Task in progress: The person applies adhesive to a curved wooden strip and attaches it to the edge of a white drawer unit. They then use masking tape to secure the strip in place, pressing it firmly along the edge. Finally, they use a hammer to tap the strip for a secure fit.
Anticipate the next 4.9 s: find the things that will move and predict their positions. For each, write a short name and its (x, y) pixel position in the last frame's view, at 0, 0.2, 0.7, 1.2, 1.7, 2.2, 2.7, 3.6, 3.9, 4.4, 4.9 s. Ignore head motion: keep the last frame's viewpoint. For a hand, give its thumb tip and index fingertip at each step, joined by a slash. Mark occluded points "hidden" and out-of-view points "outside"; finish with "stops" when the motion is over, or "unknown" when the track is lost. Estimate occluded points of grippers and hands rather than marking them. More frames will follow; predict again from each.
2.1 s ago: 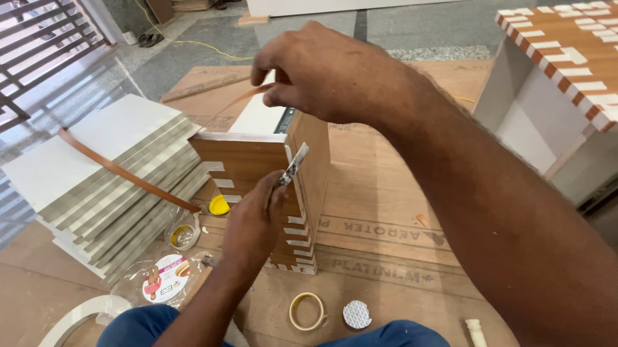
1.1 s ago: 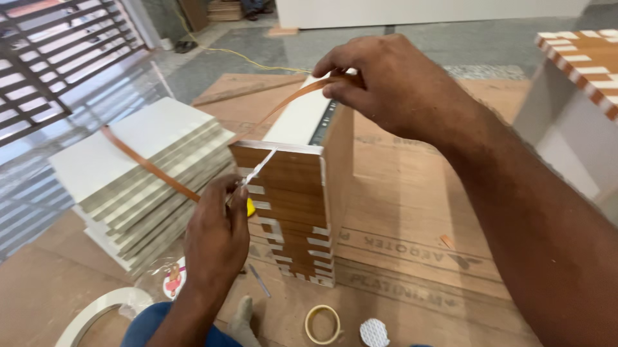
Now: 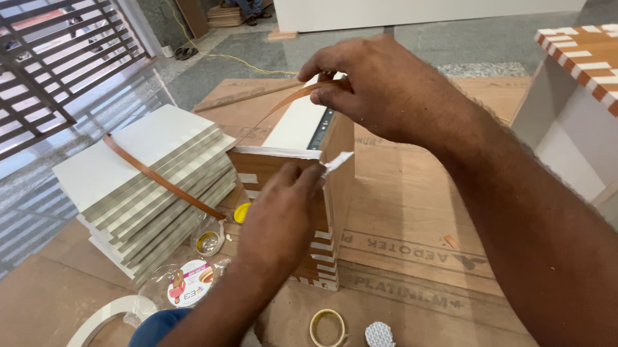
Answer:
orange wood-grain edge banding strip: (301, 93) (309, 102) (314, 104) (324, 106) (327, 108) (322, 104) (316, 106) (320, 152) (335, 154) (374, 138) (370, 149)
small flat glue spreader: (333, 165) (325, 177) (324, 166) (334, 170) (331, 205) (310, 171) (306, 177) (304, 229) (321, 224) (328, 180) (324, 181)
left hand: (314, 188)/(317, 170) (296, 205)/(310, 178) (288, 203)/(306, 178) (300, 210)/(318, 183) (313, 247)/(319, 214) (301, 193)/(299, 173) (308, 211)/(300, 191) (291, 266)/(284, 247) (306, 260)/(299, 239) (314, 215)/(318, 196) (297, 224)/(312, 197)
right hand: (313, 96)/(310, 75) (325, 104)/(320, 84) (323, 114)/(318, 92) (332, 115)/(324, 91) (334, 121)/(329, 99) (337, 114)/(332, 93) (334, 112)/(330, 94) (363, 181)/(355, 153) (381, 170)/(381, 147) (385, 151)/(374, 120) (386, 166)/(378, 141)

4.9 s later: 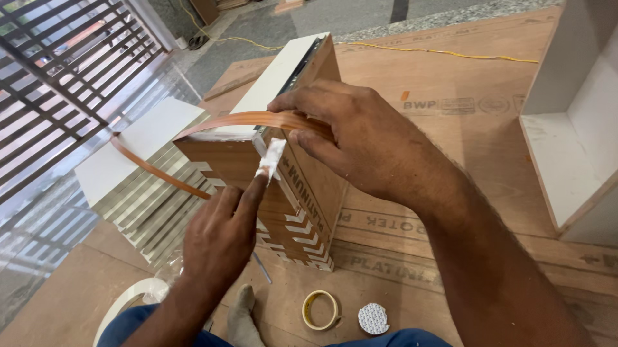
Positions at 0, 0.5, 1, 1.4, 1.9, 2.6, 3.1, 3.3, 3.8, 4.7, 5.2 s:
orange wood-grain edge banding strip: (270, 119) (263, 123) (268, 121) (268, 122) (266, 125) (264, 129) (269, 132) (271, 131) (271, 138) (273, 143) (271, 149)
small flat glue spreader: (271, 159) (283, 203) (273, 169) (279, 166) (285, 185) (263, 183) (275, 180) (258, 152) (285, 172) (285, 196) (292, 186)
left hand: (247, 206)/(257, 177) (264, 245)/(276, 212) (258, 200)/(258, 177) (269, 201)/(271, 175) (283, 219)/(274, 192) (251, 206)/(247, 194) (258, 215)/(259, 191) (247, 195)/(245, 166) (272, 216)/(268, 183) (285, 229)/(277, 198) (286, 226)/(281, 192)
right hand: (287, 135)/(285, 108) (297, 143)/(288, 117) (300, 141)/(291, 112) (302, 139)/(291, 109) (306, 147)/(297, 122) (310, 150)/(303, 128) (318, 151)/(303, 128) (318, 151)/(306, 127) (319, 167)/(308, 146) (316, 171)/(308, 153) (316, 175)/(308, 155)

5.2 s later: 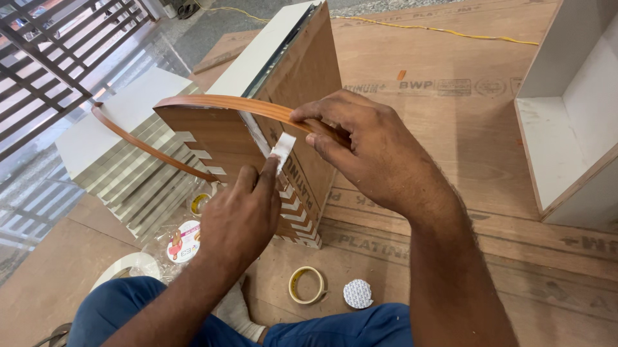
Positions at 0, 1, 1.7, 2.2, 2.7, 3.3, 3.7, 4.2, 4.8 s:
small flat glue spreader: (281, 153) (279, 177) (273, 170) (290, 182) (281, 181) (286, 191) (287, 189) (290, 192) (287, 198)
left hand: (275, 194)/(270, 159) (272, 213)/(270, 181) (263, 215)/(261, 180) (276, 220)/(278, 190) (269, 218)/(270, 186) (267, 229)/(276, 197) (279, 223)/(277, 195) (285, 222)/(280, 195) (277, 239)/(277, 209)
right hand: (304, 136)/(297, 116) (310, 143)/(302, 124) (312, 145)/(304, 128) (310, 149)/(301, 129) (309, 146)/(301, 129) (306, 144)/(300, 125) (307, 146)/(299, 128) (312, 150)/(302, 130) (309, 146)/(299, 125)

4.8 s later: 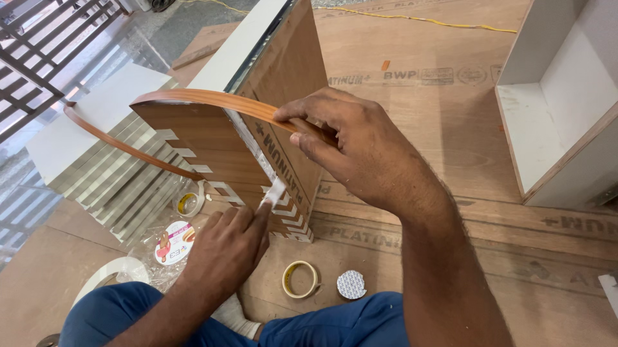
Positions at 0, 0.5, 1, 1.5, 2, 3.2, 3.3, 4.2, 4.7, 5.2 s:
orange wood-grain edge banding strip: (241, 105) (235, 76) (221, 64) (219, 66) (223, 65) (210, 53) (208, 53) (211, 48) (210, 49) (207, 45)
small flat glue spreader: (274, 193) (255, 149) (250, 131) (245, 138) (242, 110) (219, 90) (218, 91) (198, 87) (199, 87) (212, 80)
left hand: (265, 235)/(264, 204) (229, 189)/(249, 153) (224, 174)/(234, 143) (236, 181)/(238, 146) (219, 159)/(225, 125) (202, 129)/(208, 100) (200, 127)/(204, 98) (182, 124)/(189, 99) (196, 127)/(185, 101) (203, 134)/(198, 94)
right hand: (294, 137)/(284, 116) (272, 96)/(262, 70) (255, 84)/(242, 52) (260, 87)/(248, 59) (260, 85)/(249, 55) (241, 75)/(236, 45) (241, 75)/(234, 45) (252, 74)/(238, 45) (252, 75)/(240, 46) (244, 66)/(235, 36)

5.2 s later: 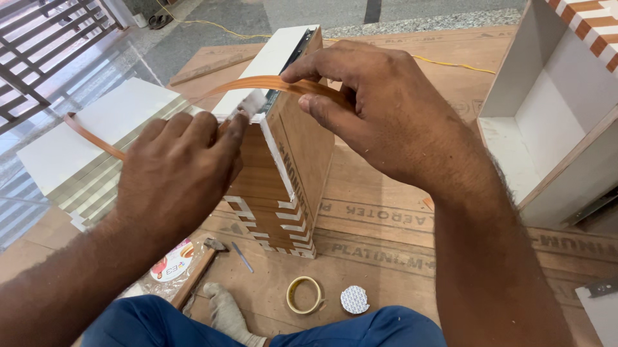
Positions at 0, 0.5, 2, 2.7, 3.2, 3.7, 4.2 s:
orange wood-grain edge banding strip: (270, 82) (267, 81) (320, 83) (391, 150) (289, 115) (292, 121) (307, 119)
small flat glue spreader: (249, 106) (246, 133) (195, 166) (239, 149) hidden hidden hidden
left hand: (236, 155)/(234, 118) (237, 164)/(239, 141) (166, 175)/(154, 165) (231, 152)/(214, 137) (189, 131)/(186, 113) (189, 130)/(184, 105) (175, 143)/(162, 114)
right hand: (302, 102)/(294, 76) (302, 104)/(289, 78) (429, 83)/(420, 61) (476, 172)/(476, 152) (407, 129)/(411, 108) (387, 135)/(389, 113) (394, 142)/(398, 117)

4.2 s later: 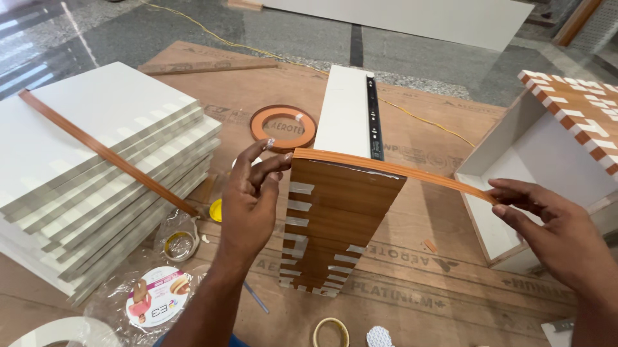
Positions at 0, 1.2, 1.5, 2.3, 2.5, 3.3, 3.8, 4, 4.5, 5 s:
orange wood-grain edge banding strip: (408, 172) (400, 175) (400, 175) (400, 175) (400, 175) (420, 187) (407, 208) (413, 209) (415, 211) (416, 215)
cream masking tape roll: (331, 334) (331, 334) (331, 334) (337, 335) (292, 303) (268, 241) (292, 204) (296, 209) (294, 210) hidden
white drawer with taped wood-grain front: (341, 180) (341, 180) (341, 180) (341, 180) (341, 180) (358, 192) (354, 207) (357, 204) (355, 206) (347, 213)
left hand: (275, 175)/(270, 141) outside/(404, 346) outside outside/(338, 342) (302, 311)/(284, 312) (314, 262)/(299, 247) (295, 197)/(308, 196) (303, 185)/(316, 194) (317, 182)/(323, 180) (325, 190)/(315, 185)
right hand: (499, 209)/(496, 186) (461, 335)/(429, 283) (469, 331)/(430, 293) (411, 305)/(395, 286) (379, 251)/(394, 226) (388, 238)/(392, 229) (393, 255)/(391, 244) (394, 253)/(392, 243) (392, 256)/(392, 246) (409, 266)/(430, 254)

